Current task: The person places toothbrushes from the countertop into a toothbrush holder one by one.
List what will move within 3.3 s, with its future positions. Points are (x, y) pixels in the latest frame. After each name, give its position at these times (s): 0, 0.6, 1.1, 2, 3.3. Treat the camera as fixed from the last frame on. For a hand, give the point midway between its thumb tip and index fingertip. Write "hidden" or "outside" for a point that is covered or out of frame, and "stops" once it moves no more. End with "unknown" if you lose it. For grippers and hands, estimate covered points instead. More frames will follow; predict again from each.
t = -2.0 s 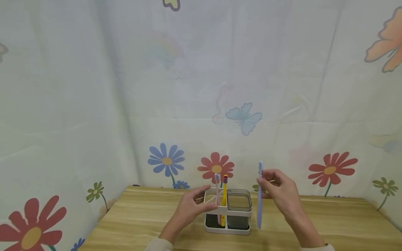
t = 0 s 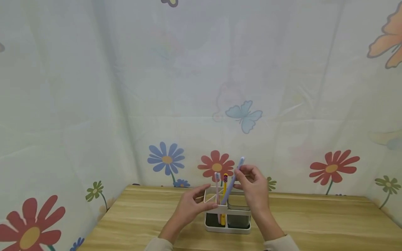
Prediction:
light blue-purple toothbrush: (232, 183) (227, 192) (225, 197) stops
right hand: (232, 168) (226, 176) (222, 180) (221, 182) unknown

